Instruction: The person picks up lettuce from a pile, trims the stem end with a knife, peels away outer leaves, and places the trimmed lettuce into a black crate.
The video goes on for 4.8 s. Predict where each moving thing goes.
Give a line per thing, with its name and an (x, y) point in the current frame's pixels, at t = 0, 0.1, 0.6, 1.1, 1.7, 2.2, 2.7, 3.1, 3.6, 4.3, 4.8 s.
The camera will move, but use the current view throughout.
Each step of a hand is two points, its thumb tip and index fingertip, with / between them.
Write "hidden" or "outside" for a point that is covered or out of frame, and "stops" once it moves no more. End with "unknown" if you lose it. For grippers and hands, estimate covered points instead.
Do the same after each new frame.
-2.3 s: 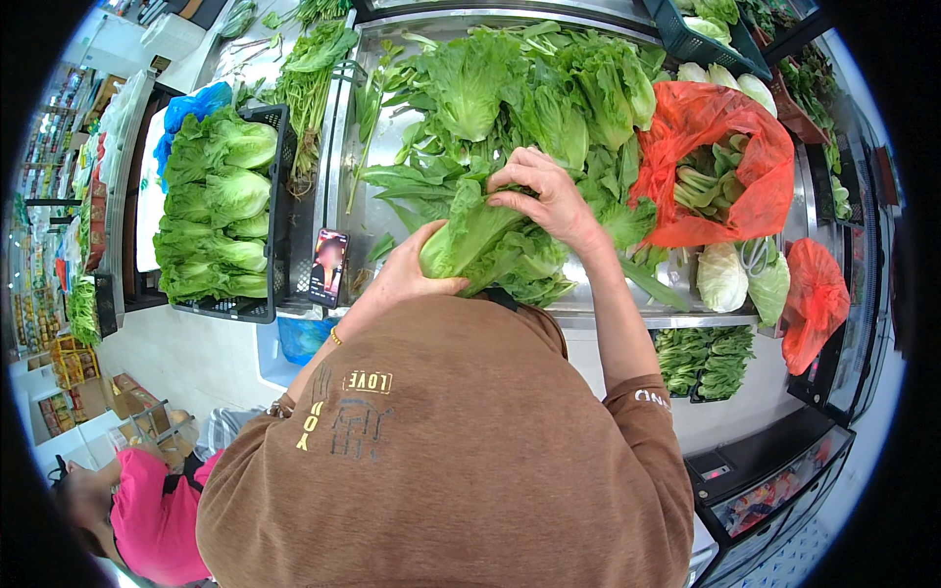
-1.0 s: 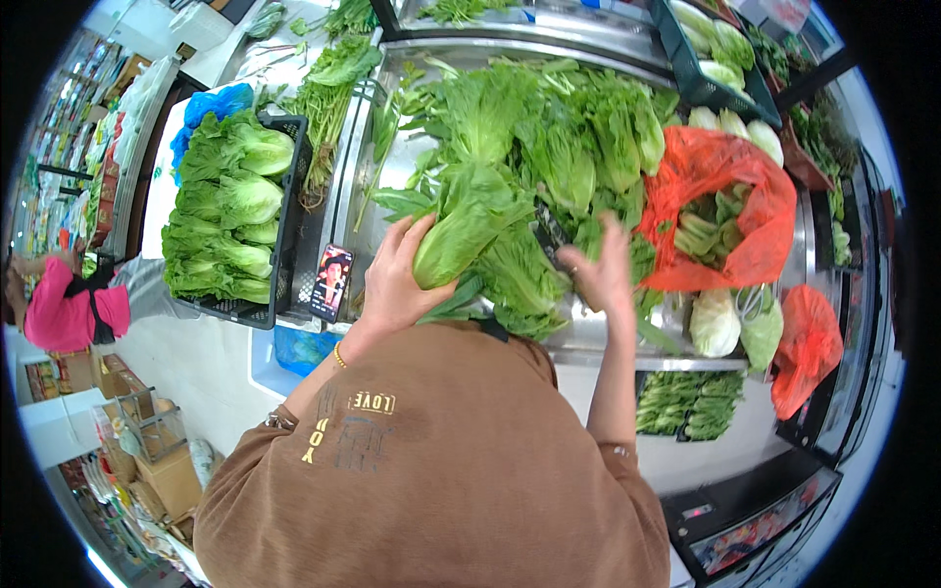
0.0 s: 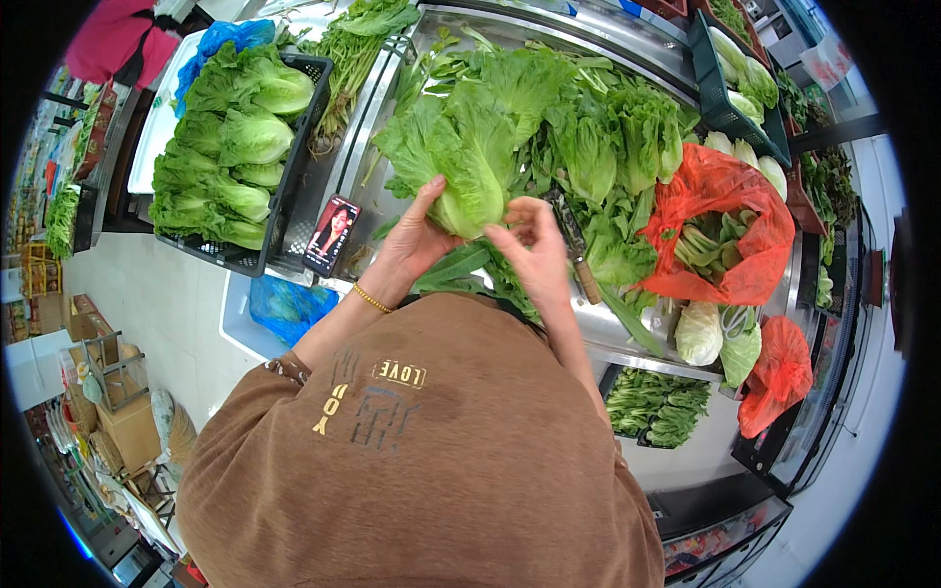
romaine lettuce head: (459, 165) (458, 165) (376, 160) (219, 168) (218, 155) (231, 157) stops
romaine lettuce head: (520, 88) (520, 88) (520, 88) (520, 88) (520, 88) (520, 88) (527, 85) (553, 140) (511, 250) (591, 166) (468, 137)
wooden-handled knife: (572, 243) (572, 243) (572, 243) (572, 243) (572, 243) (568, 234) (560, 243) (584, 226) (519, 245) (575, 239) (575, 239)
left hand: (438, 177)/(461, 174) (439, 180)/(459, 176) (374, 184)/(413, 166) (238, 176)/(262, 180) (266, 156)/(224, 143) (335, 127)/(322, 88) (489, 127)/(534, 136) (505, 184)/(531, 120) (463, 295)/(487, 219) (502, 258)/(546, 263) (415, 164)/(462, 161)
right hand: (486, 232)/(512, 207) (482, 222)/(499, 206) (541, 285)/(559, 265) (492, 254)/(498, 232) (500, 263)/(507, 246) (563, 275)/(576, 263) (572, 285)/(587, 270) (576, 271)/(586, 263) (545, 300)/(565, 284) (586, 215)/(551, 187) (477, 203)/(544, 152)

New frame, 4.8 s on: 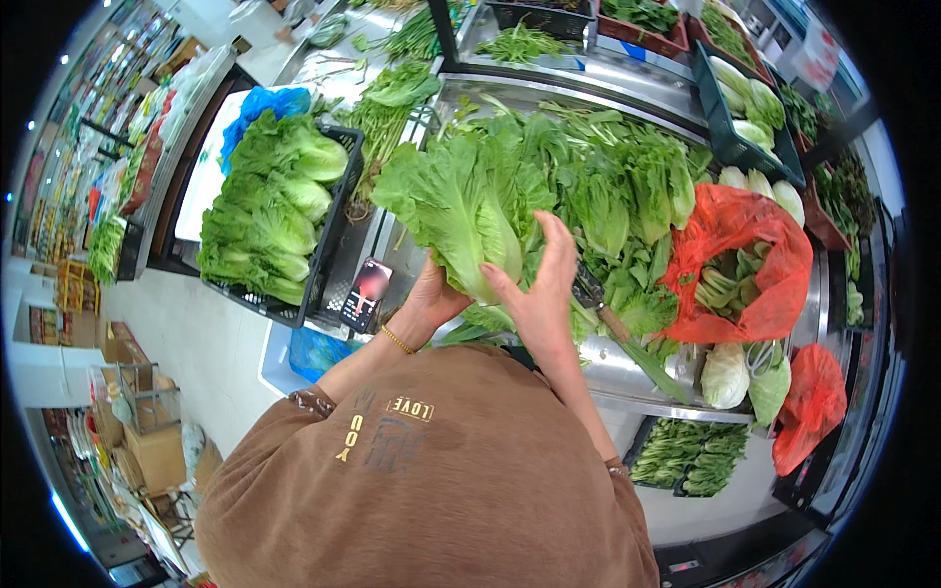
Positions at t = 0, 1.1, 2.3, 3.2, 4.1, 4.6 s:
romaine lettuce head: (470, 209) (424, 211) (466, 203) (411, 231) (445, 260) (459, 293)
left hand: (434, 232)/(479, 227) (401, 223)/(455, 212) (432, 238)/(476, 215) (399, 255)/(424, 240) (419, 288)/(426, 255) (435, 317)/(437, 228)
right hand: (485, 266)/(543, 216) (458, 295)/(504, 233) (482, 282)/(516, 224) (440, 319)/(435, 303) (452, 325)/(469, 285) (485, 325)/(493, 289)

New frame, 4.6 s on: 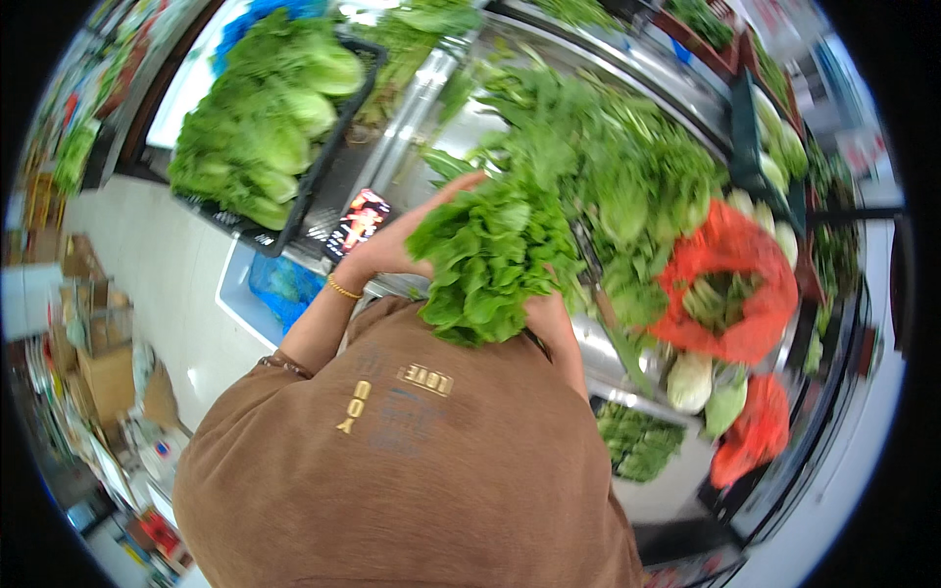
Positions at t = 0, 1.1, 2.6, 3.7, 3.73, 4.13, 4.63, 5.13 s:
romaine lettuce head: (493, 257) (244, 176) (247, 183) stops
romaine lettuce head: (620, 201) (620, 201) (617, 184) (571, 234) (568, 237) (570, 232) (594, 222) (596, 187)
wooden-handled knife: (593, 273) (593, 273) (581, 268) (549, 224) (558, 230) (609, 252) (606, 258) (601, 266)
left hand: (462, 279)/(480, 178) (277, 176)/(246, 158) (590, 194)/(637, 177) (545, 251)/(574, 217) (544, 251)/(573, 217) (551, 249)/(581, 217) (566, 257)/(590, 257) (516, 222)/(521, 181)
right hand: (496, 290)/(510, 253) (477, 267)/(492, 235) (586, 304)/(596, 297) (583, 278)/(589, 268) (592, 285)/(598, 274) (599, 291)/(612, 283) (601, 290)/(619, 281) (578, 255)/(613, 213)

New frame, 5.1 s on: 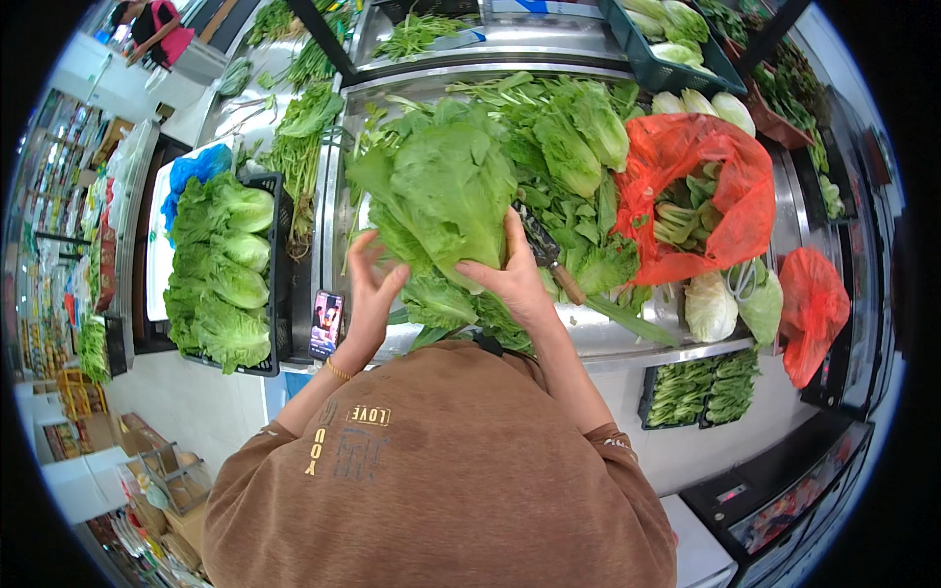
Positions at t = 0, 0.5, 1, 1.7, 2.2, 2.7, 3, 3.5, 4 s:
romaine lettuce head: (445, 198) (366, 225) (319, 248) (522, 235) (500, 259) (326, 265) (302, 286) (247, 277) (204, 314)
left hand: (402, 268)/(395, 231) (360, 256)/(404, 235) (342, 255)/(382, 231) (410, 292)/(441, 246) (447, 320)/(445, 250) (371, 290)/(390, 255) (357, 284)/(375, 262) (270, 308)/(252, 294) (237, 348)/(229, 345)
right hand: (458, 267)/(495, 204) (411, 289)/(418, 267) (448, 272)/(467, 251) (573, 265)/(509, 234) (518, 319)/(496, 259) (406, 309)/(403, 240) (390, 315)/(368, 258) (305, 283)/(314, 240) (234, 309)/(247, 282)

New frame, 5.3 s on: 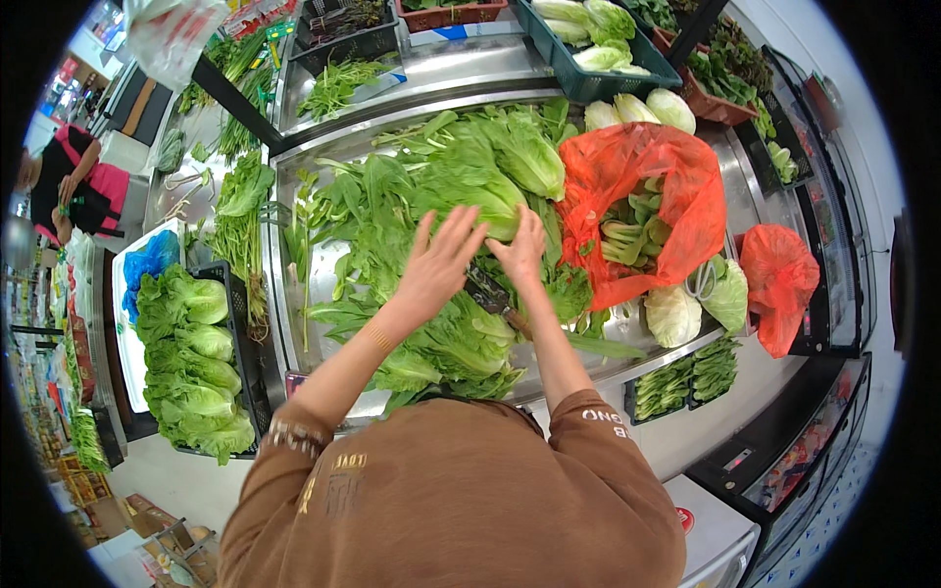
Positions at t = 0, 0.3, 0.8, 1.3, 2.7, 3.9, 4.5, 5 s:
romaine lettuce head: (478, 191) (476, 209) (384, 212) (384, 396) (410, 402) (425, 265) (500, 234) (393, 270)
wooden-handled knife: (494, 297) (482, 290) (499, 295) (439, 336) (495, 351) (526, 306) stops
left hand: (451, 267)/(476, 225) (463, 227)/(510, 197) (375, 223)/(346, 177) (381, 428)/(386, 335) (412, 430)/(397, 358) (418, 350)/(438, 317) (406, 321)/(399, 306) (352, 299)/(412, 274)
right hand: (490, 243)/(524, 206) (508, 313)/(521, 291) (522, 324)/(527, 310) (478, 370)/(483, 352) (524, 375)/(524, 358) (486, 296)/(454, 278) (514, 301)/(486, 258) (410, 350)/(441, 279)

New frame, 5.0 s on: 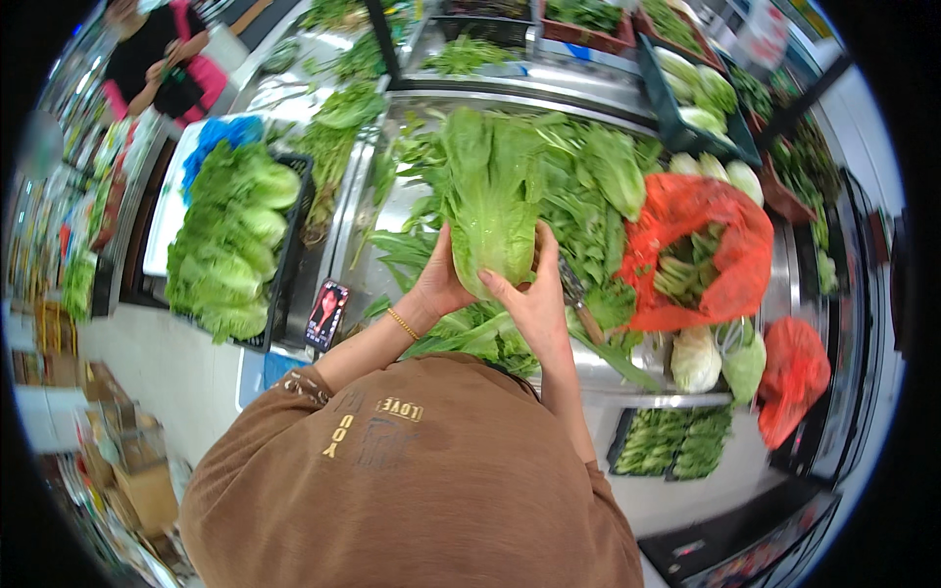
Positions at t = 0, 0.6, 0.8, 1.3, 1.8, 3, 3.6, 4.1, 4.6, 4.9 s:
romaine lettuce head: (493, 203) (408, 218) (385, 226) (400, 204) (520, 199) (399, 221) (360, 220) (369, 200) (351, 200) (327, 201)
lettuce leaf: hidden hidden hidden hidden hidden (469, 184) (409, 195) stops
lettuce leaf: hidden hidden hidden hidden hidden hidden hidden hidden (474, 205) (426, 299)
left hand: (445, 215)/(500, 220) (377, 249)/(426, 235) (358, 244)/(411, 225) (359, 229)/(399, 214) (436, 272)/(454, 243) (401, 255)/(419, 222) (355, 244)/(371, 221) (360, 229)/(368, 208) (342, 232)/(360, 206) (317, 240)/(350, 200)
right hand: (490, 271)/(536, 222) (437, 285)/(449, 265) (457, 285)/(469, 265) (481, 282)/(509, 239) (533, 265)/(517, 235) (468, 262)/(490, 247) (422, 271)/(441, 214) (395, 249)/(410, 212) (434, 255)/(447, 226) (410, 295)/(414, 253)

